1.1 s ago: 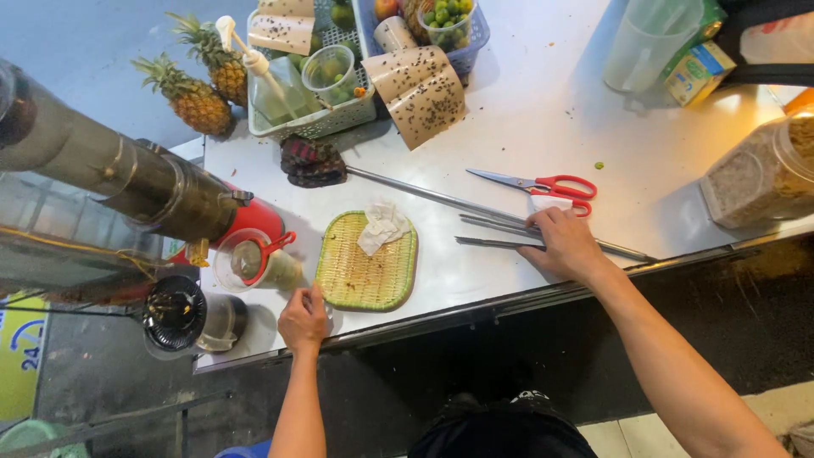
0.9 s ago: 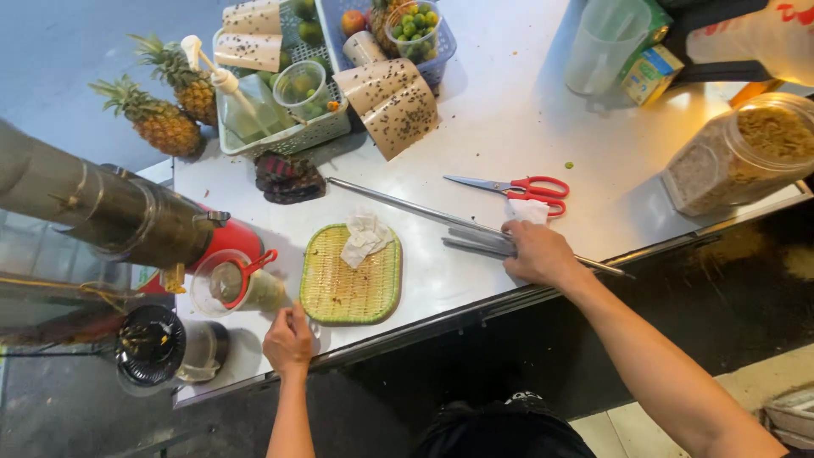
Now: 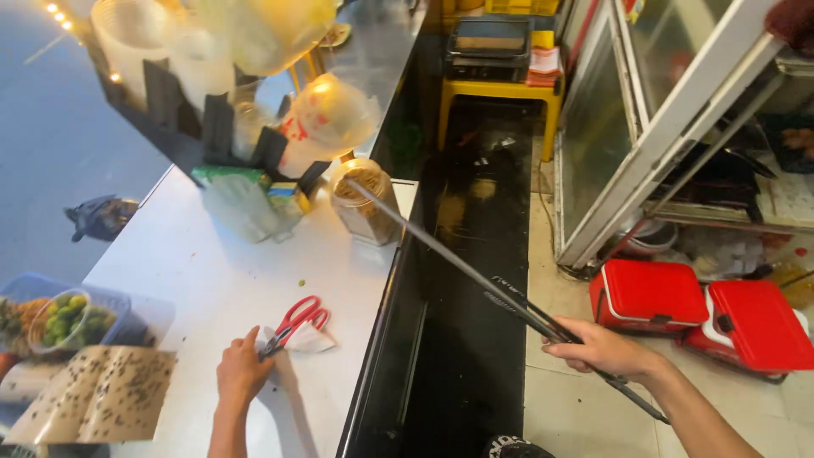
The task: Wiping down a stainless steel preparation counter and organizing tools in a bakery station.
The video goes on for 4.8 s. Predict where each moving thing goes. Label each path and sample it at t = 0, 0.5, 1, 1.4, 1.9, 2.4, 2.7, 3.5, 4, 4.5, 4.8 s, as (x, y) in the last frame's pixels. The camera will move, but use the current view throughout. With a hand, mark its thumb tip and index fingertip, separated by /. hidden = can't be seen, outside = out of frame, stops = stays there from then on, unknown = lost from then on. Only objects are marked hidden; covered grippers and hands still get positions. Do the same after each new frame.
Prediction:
bunch of long metal rods and tongs: (509, 299) (583, 203) (517, 121) (462, 79) (397, 57) (373, 54) (374, 41) hidden hidden hidden hidden
red-handled scissors: (290, 328) (392, 249) (498, 166) (446, 62) (398, 61) (390, 68) (385, 40) hidden hidden hidden hidden
right hand: (548, 351)/(548, 350) (601, 235)/(600, 239) (531, 136)/(533, 142) (478, 89)/(481, 87) (409, 60)/(411, 58) (385, 57)/(379, 50) (382, 45)/(374, 34) (422, 132)/(433, 159) (498, 333)/(503, 364) outside outside

